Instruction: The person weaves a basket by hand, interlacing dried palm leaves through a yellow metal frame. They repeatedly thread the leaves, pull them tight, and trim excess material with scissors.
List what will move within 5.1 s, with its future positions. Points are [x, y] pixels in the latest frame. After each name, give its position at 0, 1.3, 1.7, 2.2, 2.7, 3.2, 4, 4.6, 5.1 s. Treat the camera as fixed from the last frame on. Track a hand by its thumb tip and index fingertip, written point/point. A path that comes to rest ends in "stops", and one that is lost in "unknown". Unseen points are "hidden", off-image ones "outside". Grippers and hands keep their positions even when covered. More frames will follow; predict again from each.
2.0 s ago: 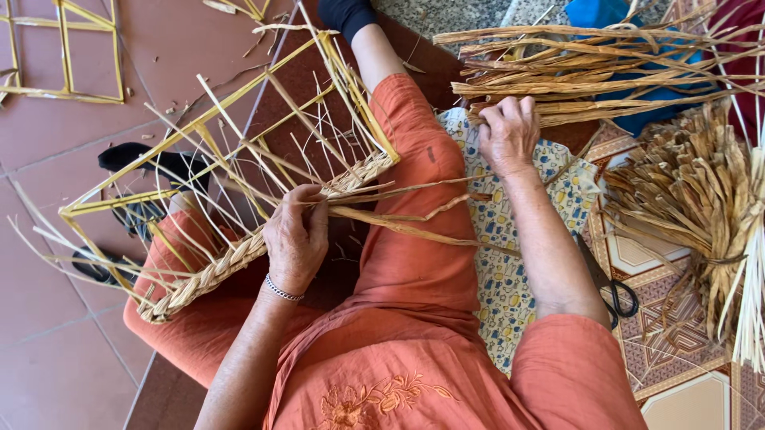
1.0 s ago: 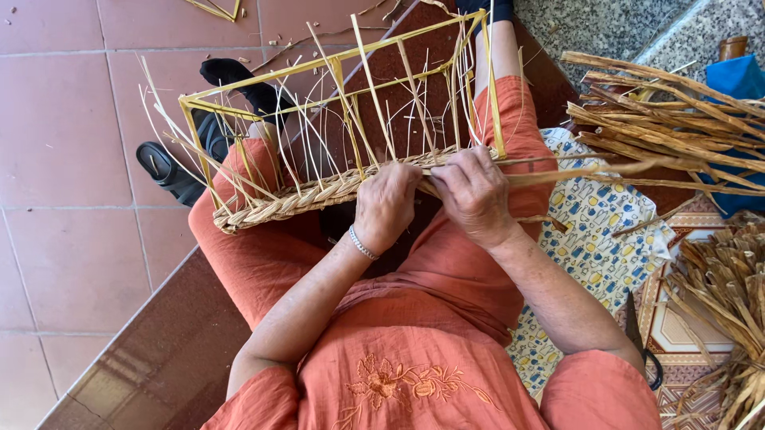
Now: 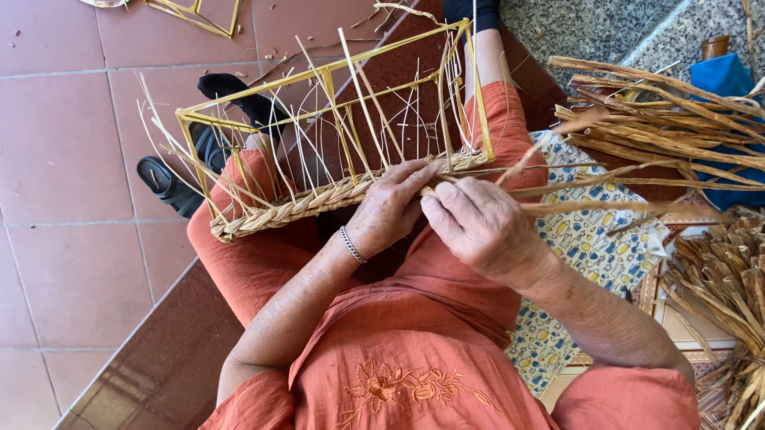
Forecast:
yellow-framed woven basket: [341, 137] [340, 136] [341, 136] [345, 132] [341, 127] [341, 127] [340, 127] [338, 124] [343, 121]
left hand: [427, 199]/[436, 169] [424, 156]/[401, 113] [425, 161]/[428, 142] [446, 190]/[460, 159] [455, 178]/[449, 162] [444, 158]/[438, 150] [451, 153]/[457, 137] [475, 161]/[471, 148] [458, 173]/[463, 165]
right hand: [444, 212]/[438, 199] [463, 170]/[473, 164] [472, 192]/[475, 173] [475, 181]/[474, 169] [481, 168]/[494, 149] [466, 173]/[485, 169] [481, 205]/[487, 181] [521, 156]/[519, 155] [468, 140]/[501, 133]

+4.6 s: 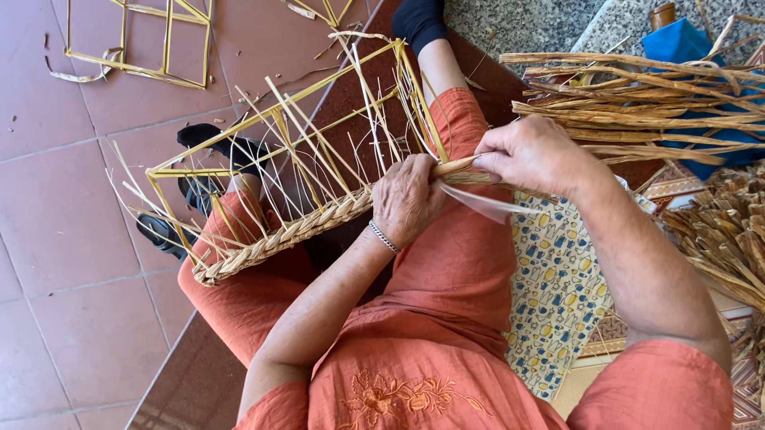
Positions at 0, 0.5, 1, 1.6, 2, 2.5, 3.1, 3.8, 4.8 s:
yellow-framed woven basket: [301, 165] [304, 162] [303, 163] [308, 162] [308, 162] [308, 161] [313, 158] [306, 162] [255, 128]
left hand: [438, 177]/[431, 166] [422, 191]/[425, 184] [428, 156]/[415, 149] [439, 151]/[442, 125] [446, 156]/[438, 159] [429, 142]/[406, 117] [439, 165]/[439, 142] [440, 167]/[437, 156] [373, 84]/[363, 106]
right hand: [479, 166]/[478, 165] [427, 159]/[457, 147] [448, 172]/[459, 181] [493, 191]/[490, 174] [481, 141]/[482, 137] [455, 140]/[458, 135] [431, 117]/[419, 119] [494, 116]/[489, 96] [511, 109]/[511, 103]

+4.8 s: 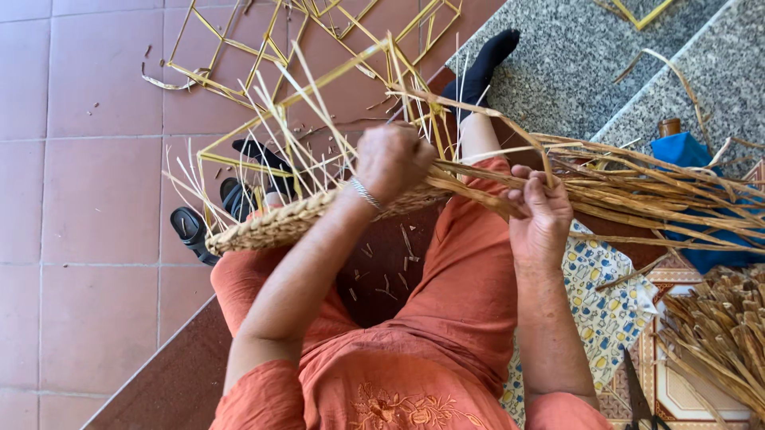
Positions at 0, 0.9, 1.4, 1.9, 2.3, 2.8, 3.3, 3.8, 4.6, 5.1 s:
yellow-framed woven basket: [323, 155] [369, 168] [345, 176] [350, 175] [346, 175] [336, 184] [346, 190] [362, 203] [366, 186] [354, 192]
dried palm leaf strip: hidden hidden hidden hidden hidden hidden hidden hidden [666, 243] [574, 283]
left hand: [426, 140]/[413, 156] [288, 240]/[288, 248] [301, 287]/[276, 261] [276, 272]/[275, 259] [270, 261]/[270, 244] [302, 271]/[298, 250] [308, 280]/[297, 269] [317, 282]/[310, 278] [313, 286]/[311, 270] [305, 293]/[302, 283]
right hand: [535, 181]/[535, 177] [378, 364]/[380, 356] [408, 309]/[413, 297] [358, 358]/[345, 353] [309, 271]/[296, 253] [304, 290]/[289, 286] [323, 268]/[343, 264] [315, 314]/[329, 310] [559, 212]/[566, 204] [504, 273]/[524, 258]

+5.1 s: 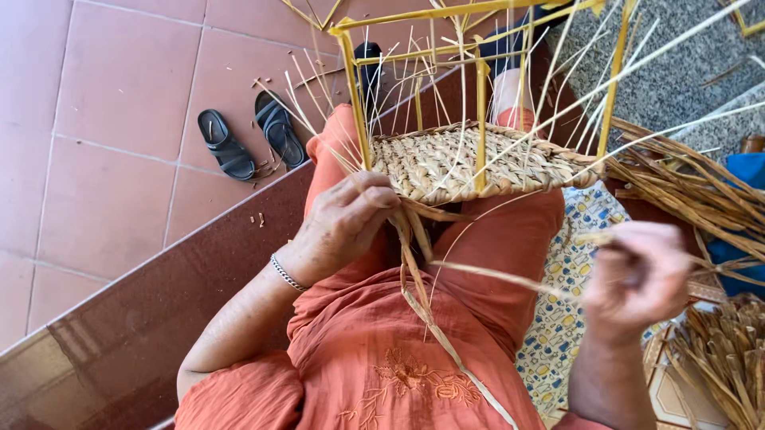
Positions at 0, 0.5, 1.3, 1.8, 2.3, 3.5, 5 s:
yellow-framed woven basket: [478, 113] [471, 106] [472, 104] [482, 108] [479, 106] [490, 101] [485, 104]
dried palm leaf strip: [693, 260] [579, 235] [576, 233] hidden hidden hidden hidden
left hand: [390, 211]/[395, 199] [382, 226]/[388, 211] [393, 220]/[395, 209] [412, 184]/[421, 137] [413, 191]/[418, 131] [432, 201]/[442, 185] [433, 191]/[425, 180]
right hand: [610, 236]/[633, 227] [476, 215]/[482, 200] [410, 197]/[418, 205] [430, 232]/[442, 226] [398, 261]/[401, 253] [485, 204]/[488, 191] [463, 212]/[479, 221]

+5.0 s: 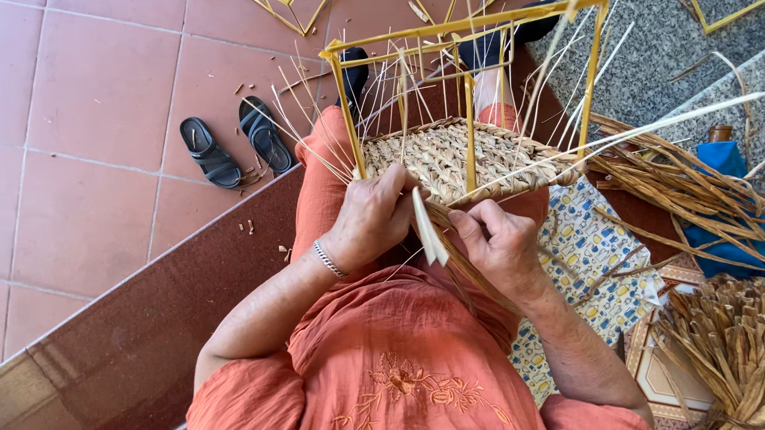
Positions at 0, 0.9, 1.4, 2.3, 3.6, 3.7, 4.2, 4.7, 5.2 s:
left hand: [422, 194]/[414, 184] [425, 225]/[457, 188] [458, 199]/[458, 181] [447, 180]/[441, 147] [453, 185]/[443, 151] [454, 179]/[438, 140] [457, 180]/[453, 180] [453, 213]/[459, 173] [431, 210]/[464, 176]
right hand: [451, 213]/[465, 220] [494, 232]/[493, 209] [503, 200]/[497, 191] [488, 216]/[505, 197] [488, 177]/[488, 173] [487, 160]/[487, 153] [467, 163]/[447, 134] [503, 153]/[491, 132] [500, 193]/[489, 167]

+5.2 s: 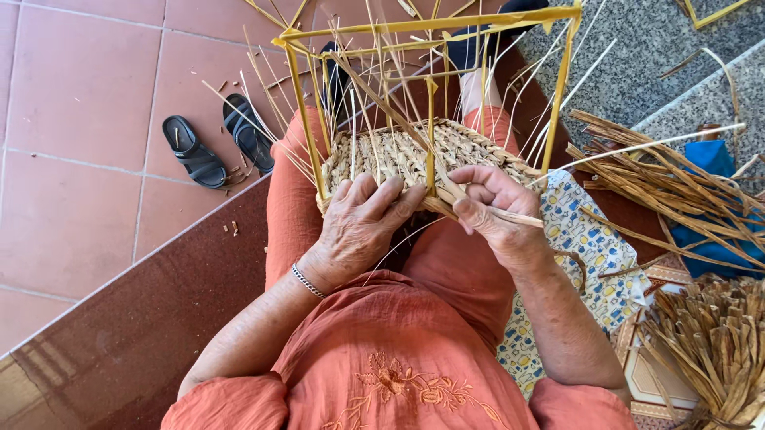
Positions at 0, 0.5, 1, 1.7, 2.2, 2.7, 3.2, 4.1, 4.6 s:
yellow-framed woven basket: [430, 122] [420, 136] [412, 140] [410, 138] [406, 141] stops
left hand: [397, 217]/[426, 185] [381, 228]/[409, 201] [383, 236]/[415, 206] [406, 236]/[421, 217] [414, 217]/[416, 192] [434, 222]/[444, 193] [458, 227]/[454, 214] [457, 211]/[447, 191] [460, 204]/[441, 187]
right hand: [461, 202]/[454, 174] [470, 232]/[465, 198] [469, 230]/[465, 220] [510, 239]/[500, 229] [574, 231]/[549, 222] [554, 290]/[578, 278] [622, 188]/[629, 187] [456, 239]/[450, 241] [408, 256]/[407, 235]

